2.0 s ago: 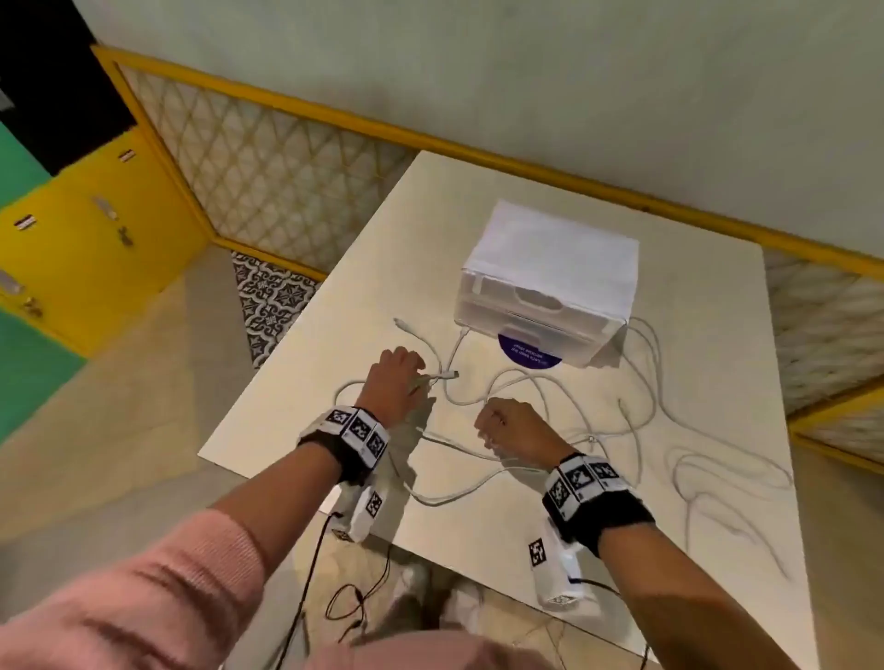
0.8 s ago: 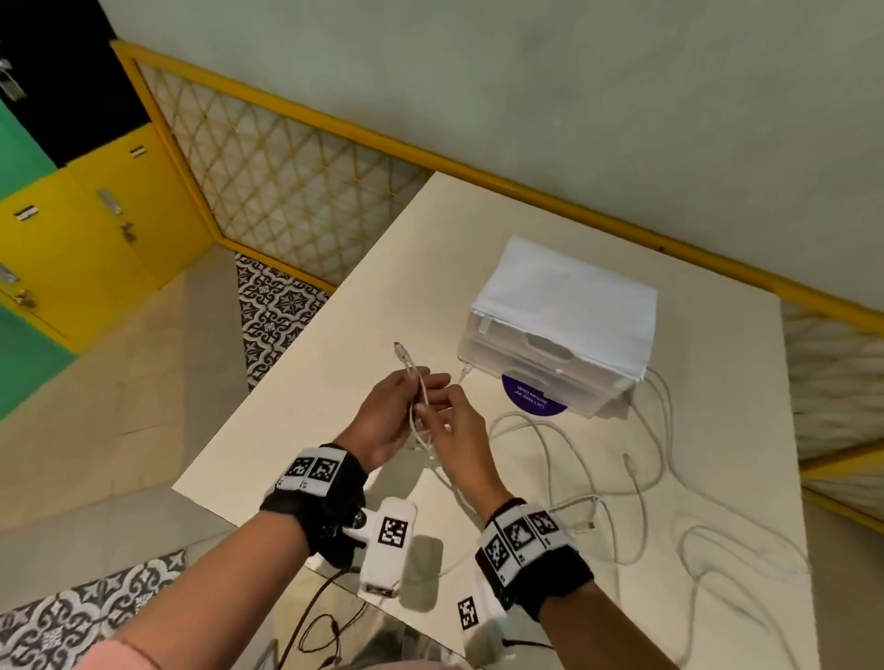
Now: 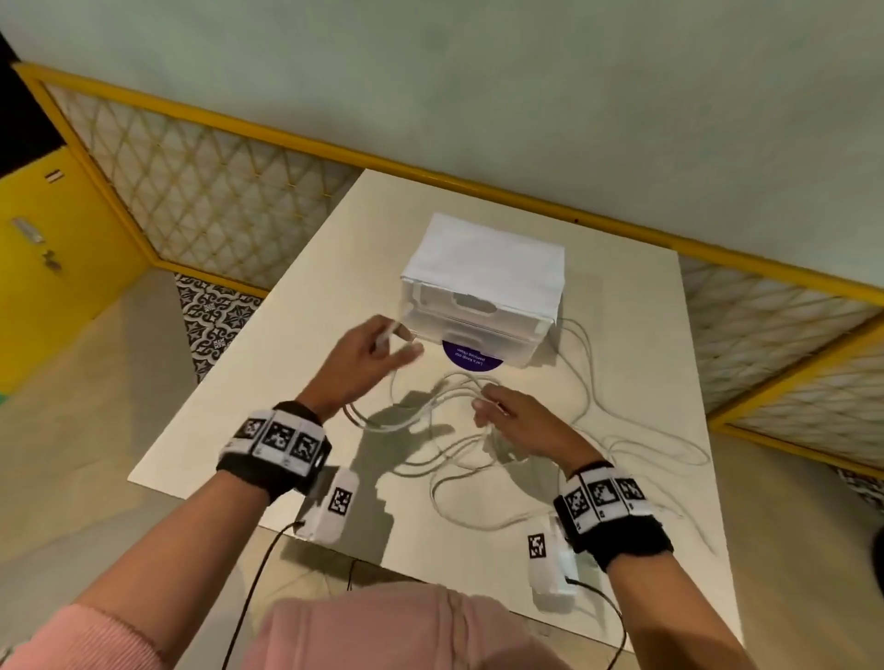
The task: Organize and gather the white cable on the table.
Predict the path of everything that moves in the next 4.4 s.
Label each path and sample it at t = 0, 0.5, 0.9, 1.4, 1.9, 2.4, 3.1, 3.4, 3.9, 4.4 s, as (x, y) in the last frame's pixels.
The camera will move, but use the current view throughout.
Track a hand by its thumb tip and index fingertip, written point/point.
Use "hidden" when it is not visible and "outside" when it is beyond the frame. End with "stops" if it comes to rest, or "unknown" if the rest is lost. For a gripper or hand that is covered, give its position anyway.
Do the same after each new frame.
bunch of white cables: (449, 421) (472, 401) (476, 419) (510, 430) (498, 401) (484, 472) (457, 448) (474, 421) (474, 424) (434, 363)
left hand: (419, 343)/(407, 342) (359, 282)/(359, 296) (360, 308)/(361, 330) (501, 427)/(496, 402) (485, 352)/(467, 357) (413, 446)/(377, 447) (418, 381)/(411, 411) (439, 348)/(449, 372) (474, 348)/(486, 379) (428, 239)/(442, 271)
right hand: (473, 400)/(479, 419) (514, 453)/(530, 476) (530, 406)/(533, 434) (551, 347)/(554, 382) (557, 344)/(576, 398) (558, 460)/(583, 496) (506, 423)/(498, 420) (485, 355)/(482, 353) (478, 323)/(471, 311) (410, 394)/(415, 416)

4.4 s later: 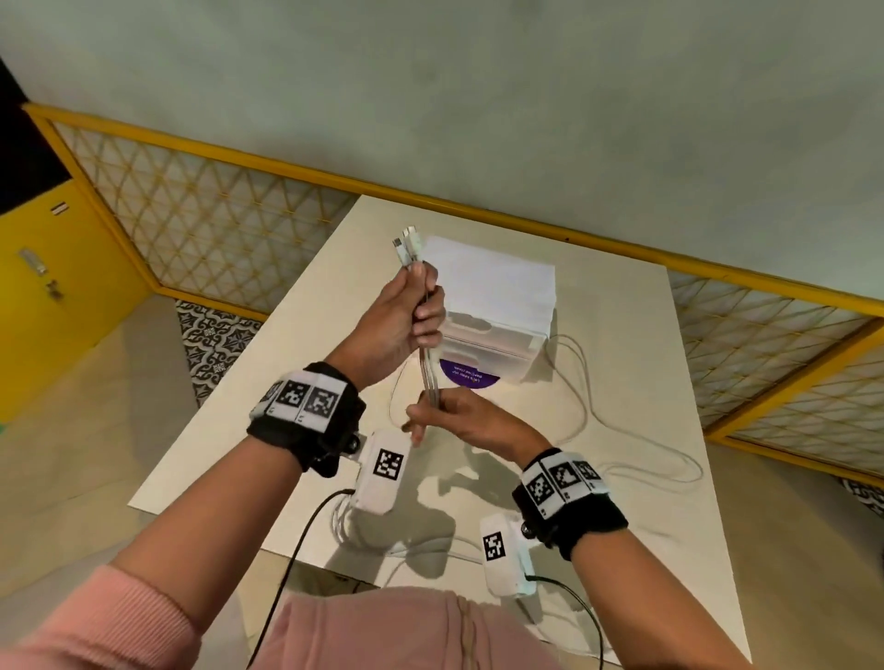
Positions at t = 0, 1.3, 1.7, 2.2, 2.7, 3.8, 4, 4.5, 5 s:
bunch of white cables: (430, 380) (444, 383) (459, 413) (505, 374) (496, 483) (480, 442) (483, 446) (462, 390) (478, 429)
left hand: (421, 261)/(435, 292) (336, 319)/(326, 333) (420, 334)/(428, 356) (440, 312)/(441, 328) (436, 429)/(420, 425) (492, 361)/(511, 372) (502, 362)/(511, 391) (458, 291)/(472, 319) (483, 398)/(468, 360)
right hand: (407, 412)/(412, 433) (506, 435)/(532, 453) (499, 382)/(510, 429) (566, 398)/(588, 459) (555, 520)/(574, 563) (503, 361)/(512, 343) (510, 356)/(527, 318) (450, 414)/(454, 428) (491, 388)/(493, 393)

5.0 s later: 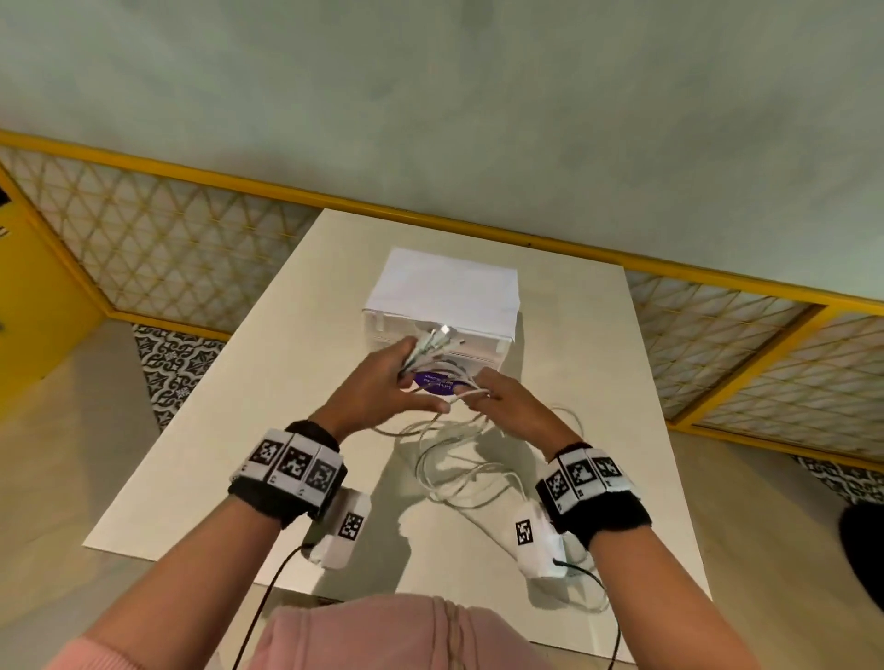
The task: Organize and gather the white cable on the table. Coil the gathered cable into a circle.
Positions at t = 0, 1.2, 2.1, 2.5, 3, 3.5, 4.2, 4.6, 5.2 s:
bunch of white cables: (449, 435) (449, 398) (464, 439) (448, 467) (446, 479) (468, 442) (475, 462) (543, 415) (507, 432)
left hand: (450, 403)/(435, 367) (445, 345)/(459, 343) (421, 351)/(423, 359) (464, 348)/(459, 385) (479, 359)/(473, 393) (485, 301)/(486, 335) (480, 359)/(493, 406) (453, 316)/(442, 356) (482, 359)/(500, 376)
right hand: (459, 393)/(462, 398) (472, 369)/(483, 411) (554, 442)/(559, 468) (487, 340)/(475, 321) (492, 344)/(483, 330) (513, 338)/(449, 368) (483, 367)/(489, 399) (532, 346)/(529, 388) (496, 348)/(493, 387)

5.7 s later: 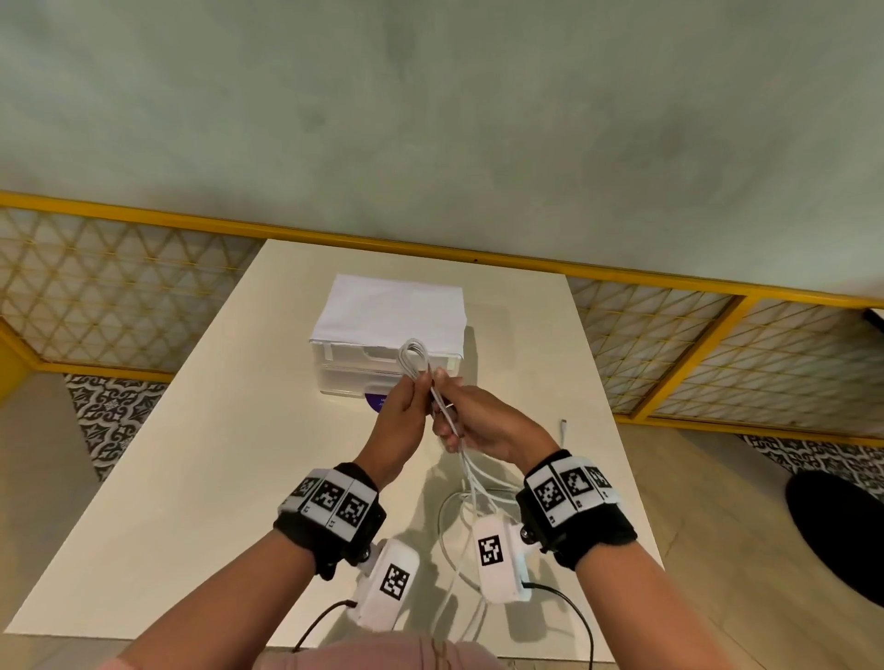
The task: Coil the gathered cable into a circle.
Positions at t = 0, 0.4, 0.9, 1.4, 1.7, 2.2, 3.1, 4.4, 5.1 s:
bunch of white cables: (459, 442) (394, 417) (424, 416) (432, 415) (436, 425) (440, 433) (437, 429) (415, 381) (373, 377)
left hand: (426, 371)/(441, 396) (321, 305)/(339, 321) (427, 352)/(433, 376) (440, 365)/(454, 388) (457, 380)/(462, 406) (484, 413)/(477, 431) (462, 405)/(452, 439) (423, 348)/(439, 373) (364, 317)/(375, 335)
right hand: (437, 363)/(430, 406) (415, 437)/(428, 478) (441, 387)/(454, 410) (441, 385)/(452, 407) (452, 350)/(464, 351) (456, 354)/(479, 390) (446, 362)/(471, 390) (431, 400)/(427, 370) (412, 433)/(437, 474)

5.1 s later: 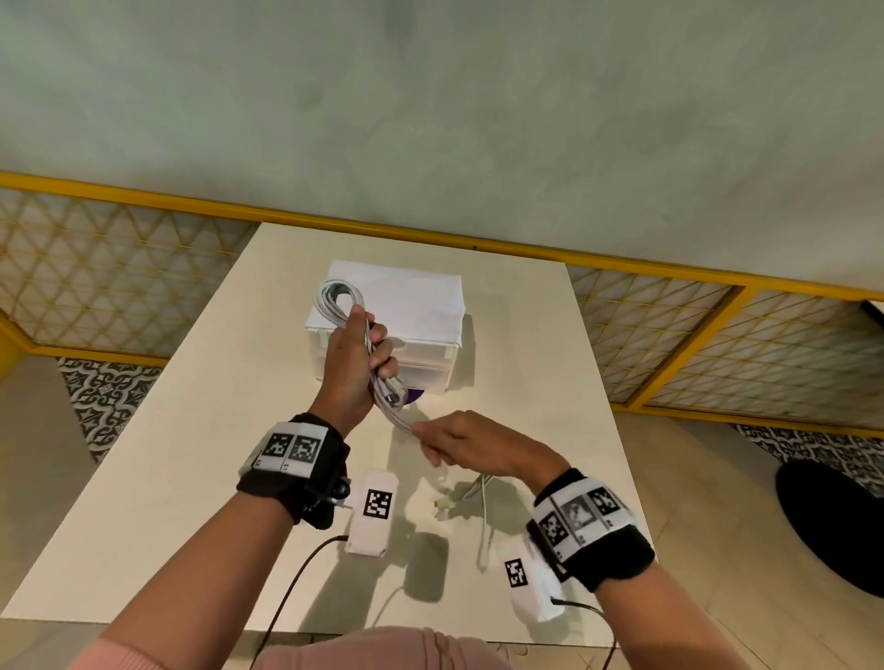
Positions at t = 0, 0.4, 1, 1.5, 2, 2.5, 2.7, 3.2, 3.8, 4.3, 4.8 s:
bunch of white cables: (370, 366) (420, 394) (424, 430) (420, 443) (431, 438) (436, 421) (442, 425) (433, 420) (440, 396) (426, 388) (424, 390)
left hand: (361, 305)/(373, 323) (441, 353)/(434, 386) (457, 389)/(455, 438) (433, 376)/(433, 449) (481, 430)/(442, 446) (464, 376)/(454, 419) (474, 387)/(486, 397) (474, 389)/(477, 398) (456, 363)/(456, 374) (443, 368)/(444, 378) (439, 368)/(435, 374)
right hand: (409, 424)/(434, 464) (449, 414)/(449, 428) (437, 423)/(469, 397) (455, 356)/(479, 389) (435, 359)/(461, 353) (481, 337)/(462, 357) (482, 331)/(444, 366) (504, 322)/(431, 345) (413, 442)/(425, 444) (405, 420)/(435, 428) (413, 412)/(428, 401)

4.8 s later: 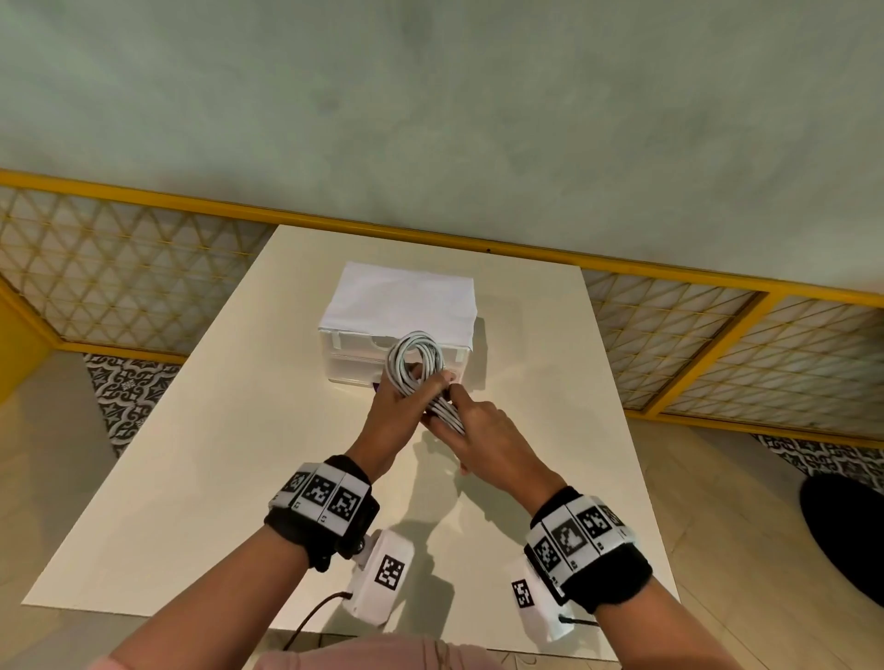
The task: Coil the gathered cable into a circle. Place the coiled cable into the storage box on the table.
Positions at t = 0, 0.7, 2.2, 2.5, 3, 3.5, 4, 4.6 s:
bunch of white cables: (434, 394) (427, 399) (426, 430) (444, 441) (461, 418) (392, 391) (404, 380) (428, 374)
clear plastic drawer: (381, 370) (381, 370) (381, 370) (381, 370) (391, 375) (383, 398) (384, 390) (391, 375)
left hand: (449, 371)/(445, 378) (442, 368)/(434, 319) (417, 342)/(420, 376) (382, 364)/(418, 374) (376, 368)/(387, 390) (369, 412)/(384, 429) (371, 414)/(391, 426) (373, 381)/(394, 395)
right hand: (423, 415)/(437, 404) (414, 410)/(413, 408) (428, 403)/(423, 451) (445, 416)/(437, 457) (460, 394)/(455, 435) (382, 373)/(387, 400) (409, 371)/(415, 382) (454, 395)/(449, 397)

